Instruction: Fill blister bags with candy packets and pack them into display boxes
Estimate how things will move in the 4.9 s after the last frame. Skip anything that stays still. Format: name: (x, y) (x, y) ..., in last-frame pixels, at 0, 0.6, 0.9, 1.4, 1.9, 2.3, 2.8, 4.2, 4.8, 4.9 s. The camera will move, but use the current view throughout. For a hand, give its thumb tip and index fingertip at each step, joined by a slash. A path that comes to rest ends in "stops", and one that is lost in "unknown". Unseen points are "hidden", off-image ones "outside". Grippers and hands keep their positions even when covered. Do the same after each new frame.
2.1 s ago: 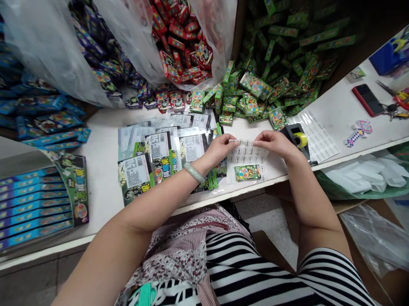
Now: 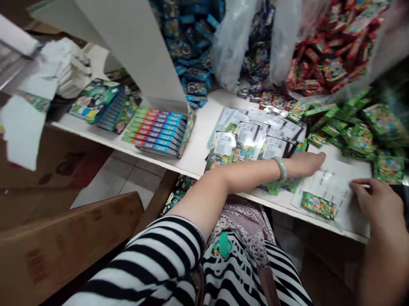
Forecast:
green and black printed blister bag: (222, 151) (219, 163) (219, 176) (210, 188) (211, 190) (212, 189) (218, 188) (237, 160) stops
green candy packet: hidden hidden hidden hidden hidden hidden hidden (293, 158) (267, 170) (268, 171)
left hand: (309, 166)/(318, 163) (233, 131)/(234, 123) (220, 149)/(221, 146) (215, 166)/(217, 159) (217, 164)/(219, 159) (221, 164)/(218, 158) (223, 162)/(221, 156) (226, 172)/(237, 146) (230, 170)/(237, 140) (229, 170)/(236, 140)

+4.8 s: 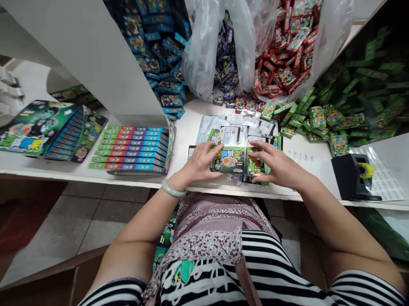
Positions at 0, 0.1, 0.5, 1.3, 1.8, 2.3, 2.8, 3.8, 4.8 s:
green and black printed blister bag: (228, 160) (229, 160) (228, 158) (230, 163) (230, 166) (230, 165) (229, 162) (222, 152) (222, 154)
green candy packet: (257, 164) (258, 165) (256, 162) (255, 164) (253, 169) (253, 165) (250, 159) hidden hidden
left hand: (222, 173)/(223, 144) (221, 173)/(223, 144) (222, 174)/(223, 144) (224, 180)/(227, 149) (224, 182)/(227, 151) (225, 181)/(228, 151) (226, 178)/(223, 147) (220, 168)/(214, 134) (222, 172)/(215, 141)
right hand: (252, 179)/(247, 155) (252, 182)/(245, 160) (249, 176)/(244, 158) (250, 177)/(246, 161) (248, 183)/(247, 166) (246, 181)/(248, 163) (245, 164)/(245, 153) (265, 98)/(267, 90) (262, 142)/(259, 138)

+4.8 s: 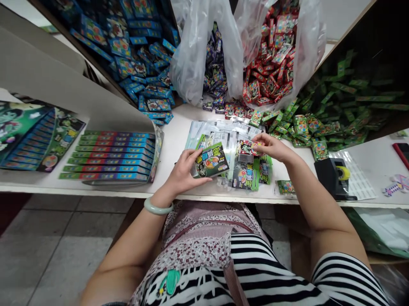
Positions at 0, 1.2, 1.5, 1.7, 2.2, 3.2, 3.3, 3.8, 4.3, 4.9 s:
green and black printed blister bag: (212, 161) (220, 169) (221, 167) (216, 164) (206, 156) (205, 153) (205, 153) (203, 152) (208, 157) (212, 160)
red candy packet: (248, 148) (243, 168) (240, 165) (233, 159) hidden hidden hidden hidden hidden hidden
purple candy packet: hidden hidden hidden hidden hidden (219, 111) (218, 110) (215, 107) (231, 152) (227, 155)
left hand: (211, 179)/(204, 148) (215, 186)/(214, 155) (217, 184)/(216, 154) (213, 181)/(209, 150) (208, 174)/(200, 144) (206, 171)/(196, 141) (206, 171)/(196, 141) (205, 168)/(194, 140) (208, 173)/(201, 143) (210, 178)/(205, 147)
right hand: (251, 148)/(248, 144) (245, 176)/(232, 159) (241, 176)/(231, 156) (235, 171)/(233, 154) (224, 134)/(222, 137) (216, 120)/(216, 109) (216, 119)/(216, 108) (214, 115)/(214, 102) (232, 161)/(219, 144) (226, 174)/(220, 144)

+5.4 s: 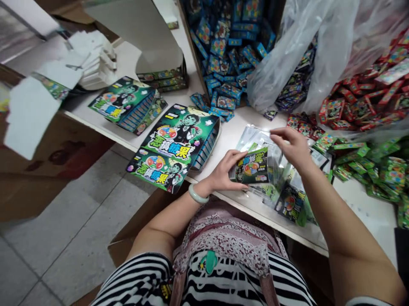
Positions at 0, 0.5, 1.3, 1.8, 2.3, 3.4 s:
green and black printed blister bag: (252, 167) (235, 164) (258, 168) (256, 177) (255, 174) (266, 185)
blue candy packet: hidden hidden (305, 166) (301, 175) (296, 190) (297, 197)
left hand: (248, 193)/(250, 153) (234, 191)/(230, 149) (255, 185)/(254, 152) (261, 192)/(257, 157) (252, 194)/(253, 159) (258, 201)/(268, 169)

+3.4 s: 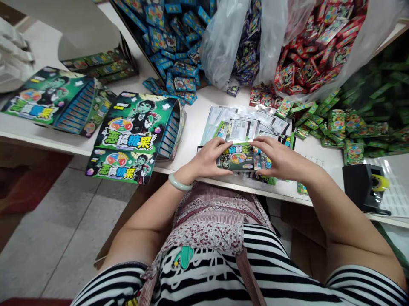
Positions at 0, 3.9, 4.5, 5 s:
green and black printed blister bag: (235, 156) hidden (227, 181) (232, 178)

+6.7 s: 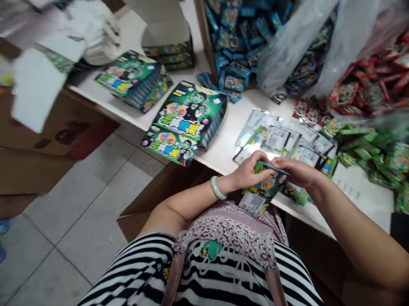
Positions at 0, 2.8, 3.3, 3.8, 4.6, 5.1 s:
display box with tall hinged lid: (192, 115) (198, 124) (196, 125) (196, 128) (189, 120) (193, 125)
left hand: (272, 171)/(268, 161) (205, 99)/(209, 103) (210, 108)/(204, 109) (206, 104)/(205, 107) (194, 71)/(189, 68) (186, 66)/(191, 72)
right hand: (269, 166)/(272, 168) (213, 50)/(223, 50) (220, 63)/(227, 63) (220, 72)/(227, 71) (301, 124)/(303, 121) (227, 97)/(230, 96)

